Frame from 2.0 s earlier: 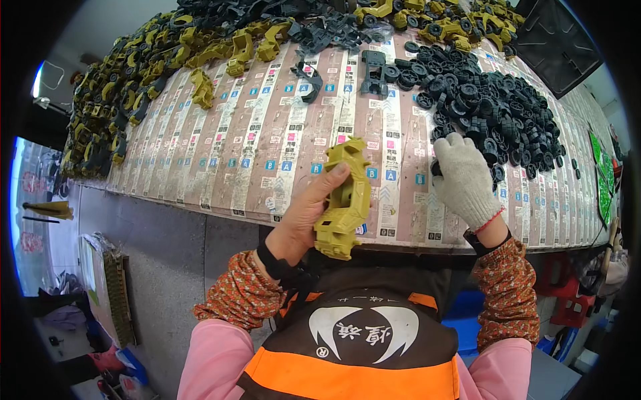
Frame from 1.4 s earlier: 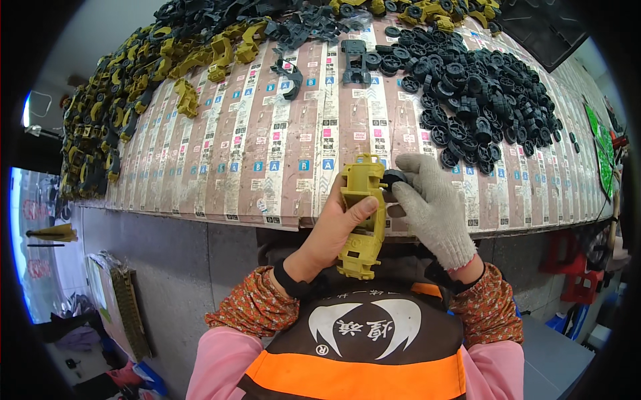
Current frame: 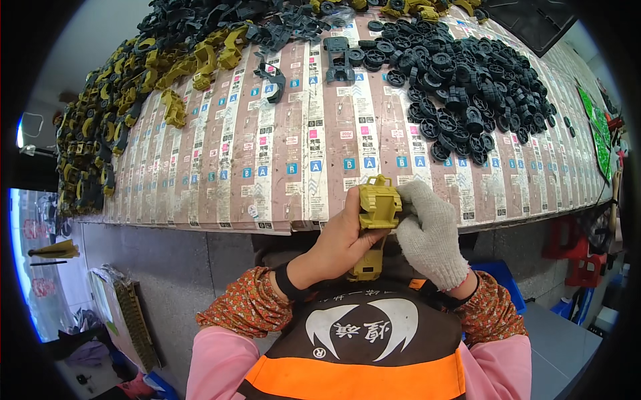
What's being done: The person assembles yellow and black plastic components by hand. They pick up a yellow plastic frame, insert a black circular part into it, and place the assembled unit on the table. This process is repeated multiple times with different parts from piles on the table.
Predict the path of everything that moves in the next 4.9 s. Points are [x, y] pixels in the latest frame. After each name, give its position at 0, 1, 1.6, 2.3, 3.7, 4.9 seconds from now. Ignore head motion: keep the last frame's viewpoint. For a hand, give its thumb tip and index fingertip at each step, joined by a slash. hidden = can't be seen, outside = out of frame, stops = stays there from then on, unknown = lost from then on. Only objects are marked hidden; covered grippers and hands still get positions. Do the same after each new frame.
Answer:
yellow toy car frame: [376, 225] [341, 204] [340, 199] [340, 195] [347, 195] [378, 218]
black plastic wheel: [402, 203] [350, 166] [345, 158] [350, 166] hidden [362, 185]
black plastic wheel: [440, 151] [435, 199] [410, 206] [379, 224] hidden hidden
black plastic wheel: hidden hidden hidden hidden [497, 156] [405, 185]
left hand: [383, 228]/[369, 191] [344, 187]/[339, 167] [336, 173]/[339, 166] [361, 190]/[325, 157] [344, 165]/[350, 152] [396, 218]/[370, 160]
right hand: [407, 216]/[399, 197] [445, 199]/[443, 192] [414, 221]/[410, 194] [391, 252]/[384, 211] [488, 155]/[495, 141] [409, 201]/[408, 174]

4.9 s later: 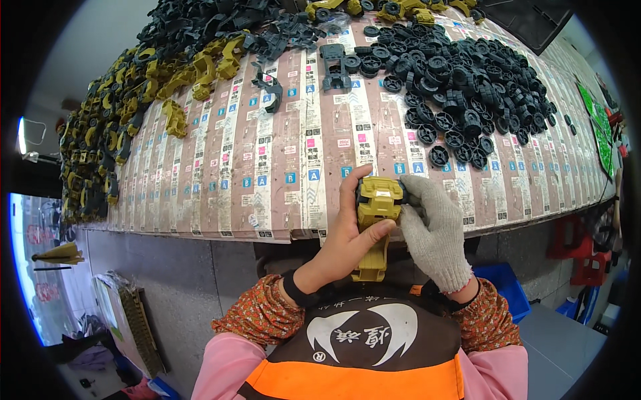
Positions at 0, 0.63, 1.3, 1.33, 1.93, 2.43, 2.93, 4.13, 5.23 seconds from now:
yellow toy car frame: [376, 225] [356, 216] [340, 200] [339, 200] [342, 207] [368, 81] outside hidden hidden
yellow toy car frame: [231, 57] [231, 57] [231, 57] [231, 57] [231, 57] [231, 57] [231, 57] [246, 111] [348, 216]
black plastic wheel: [360, 193] [335, 173] [305, 162] [305, 162] [302, 190] hidden hidden hidden hidden
black plastic wheel: [403, 192] [372, 172] [339, 151] [339, 151] [343, 155] [347, 56] hidden hidden hidden
black plastic wheel: hidden [451, 147] [381, 217] [381, 217] [377, 167] [372, 126] hidden hidden hidden
black plastic wheel: hidden hidden hidden hidden hidden hidden hidden [432, 132] [378, 173]
left hand: [394, 225]/[367, 167] [368, 196]/[350, 153] [338, 170]/[313, 141] [339, 171]/[313, 141] [364, 212]/[299, 161] [301, 146]/[281, 117] [227, 108]/[220, 98] [216, 125]/[253, 110] [355, 212]/[351, 187]
right hand: [407, 207]/[405, 180] [450, 152]/[452, 144] [385, 222]/[385, 204] [385, 225]/[383, 204] [384, 255]/[375, 221] [390, 120]/[390, 120] outside [437, 137]/[444, 130] [381, 182]/[379, 171]

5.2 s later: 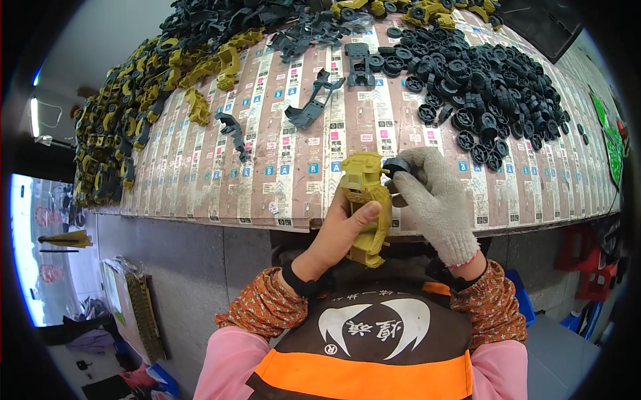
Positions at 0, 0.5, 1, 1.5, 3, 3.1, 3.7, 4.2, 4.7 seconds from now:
yellow toy car frame: [367, 208] [373, 212] [386, 216] [362, 203] [359, 181] [359, 181] [383, 191] [392, 210] [388, 182]
black plastic wheel: [398, 167] [396, 178] [413, 192] [375, 162] [364, 134] [362, 135] [395, 146] [377, 151] [361, 155]
black plastic wheel: hidden hidden hidden [441, 104] [397, 200] [396, 200] hidden hidden hidden
left hand: [374, 205]/[370, 181] [387, 211]/[371, 186] [396, 223]/[375, 192] [371, 184]/[367, 173] [372, 173]/[355, 153] [371, 173]/[354, 154] [394, 203]/[374, 173] [402, 212]/[399, 177] [384, 169]/[380, 144]
right hand: [400, 176]/[398, 166] [401, 194]/[402, 170] [416, 199]/[413, 189] [448, 111]/[446, 101] [403, 211]/[397, 189] [402, 211]/[398, 188] [404, 238]/[396, 206] [420, 212]/[418, 171] [428, 224]/[432, 214]

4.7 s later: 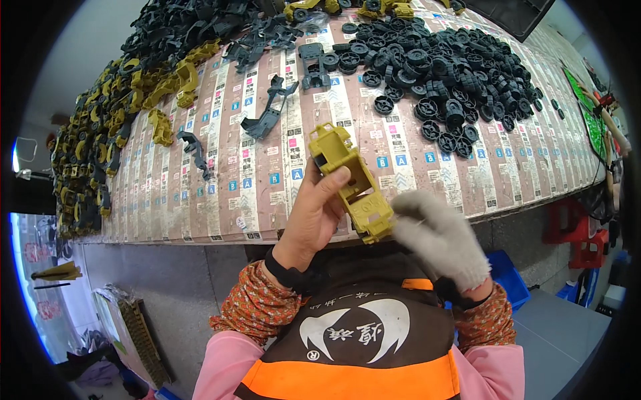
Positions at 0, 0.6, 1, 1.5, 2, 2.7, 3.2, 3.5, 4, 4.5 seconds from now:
yellow toy car frame: [351, 184] [348, 210] [362, 220] [370, 224] [376, 225] [337, 207] [330, 200] [330, 200] [332, 213] [338, 79]
black plastic wheel: [320, 160] [335, 177] [344, 188] [357, 201] [366, 204] [327, 189] [296, 177] [295, 180] hidden hidden
black plastic wheel: hidden [461, 147] [394, 184] [397, 205] [378, 189] [350, 168] [336, 160] [334, 163] [328, 170] [311, 67]
black plastic wheel: hidden hidden [443, 146] [443, 146] [443, 146] [427, 168] [374, 226] [371, 230] [361, 175] [350, 122]
left hand: [344, 172]/[340, 146] [354, 187]/[349, 166] [377, 205]/[358, 169] [391, 228]/[367, 179] [394, 238]/[380, 183] [340, 183]/[333, 164] [330, 176]/[320, 162] [338, 182]/[307, 155] [364, 223]/[288, 182] [294, 159]/[269, 129]
right hand: [397, 223]/[401, 211] [459, 150]/[468, 147] [395, 193]/[397, 169] [398, 219]/[395, 194] [414, 211]/[405, 207] [429, 173]/[434, 164] [377, 238]/[377, 216] [379, 245]/[376, 218] [373, 252]/[365, 215] [362, 108]/[360, 111]

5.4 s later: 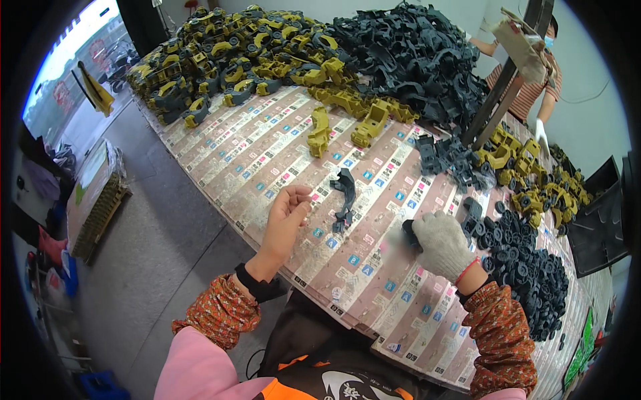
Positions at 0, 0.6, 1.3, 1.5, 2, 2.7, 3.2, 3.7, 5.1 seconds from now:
yellow toy car frame: [319, 132] [319, 132] [334, 141] [346, 176] [406, 286] [405, 325] [390, 332] [397, 346] [405, 346]
black plastic chassis piece: [413, 234] [359, 187] [390, 150] [456, 151] hidden hidden hidden hidden hidden
black plastic wheel: hidden hidden hidden hidden hidden hidden [471, 302] [436, 329] [440, 330]
left hand: [308, 203]/[310, 192] [372, 209]/[374, 195] [339, 164]/[334, 138] [354, 182]/[339, 152] [390, 326]/[418, 275] [427, 315]/[426, 302] [416, 311]/[415, 304] [422, 329]/[419, 309] [431, 340]/[430, 314]
right hand: [424, 247]/[425, 235] [370, 205]/[378, 191] [407, 178]/[413, 173] [458, 155]/[466, 147] [415, 300]/[411, 284] [483, 304]/[482, 303] [471, 305]/[477, 298] [432, 336]/[438, 322] [491, 326]/[493, 325]

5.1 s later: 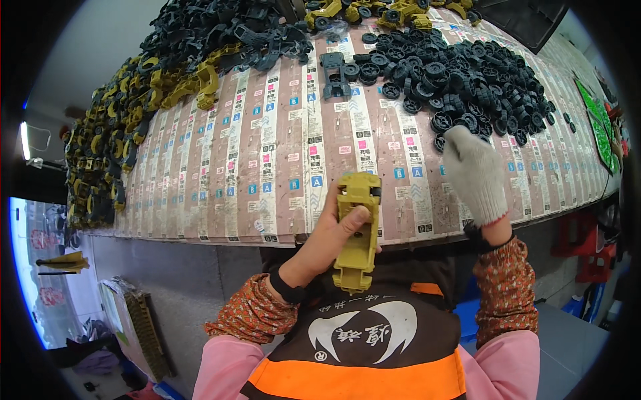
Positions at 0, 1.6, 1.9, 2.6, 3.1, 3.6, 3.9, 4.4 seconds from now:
yellow toy car frame: [357, 230] [342, 213] [356, 213] [375, 186] [346, 199] [360, 217] [370, 221] [379, 226]
black plastic wheel: [377, 190] [354, 182] [376, 179] [411, 219] hidden hidden hidden hidden
black plastic wheel: [442, 143] hidden hidden [340, 192] hidden hidden hidden hidden
black plastic wheel: hidden hidden hidden hidden [459, 123] [406, 177] [398, 188] [406, 210]
left hand: [365, 208]/[358, 183] [357, 204]/[324, 168] [375, 208]/[347, 160] [314, 186]/[359, 169] [347, 185]/[353, 170] [367, 202]/[357, 174] [382, 213]/[362, 171] [390, 236]/[371, 184]
right hand: [447, 147]/[451, 145] [380, 258]/[369, 230] [396, 231]/[385, 211] [424, 204]/[421, 195] [464, 125]/[471, 118] [410, 182]/[410, 171] [398, 200]/[399, 178] [406, 222]/[400, 202]

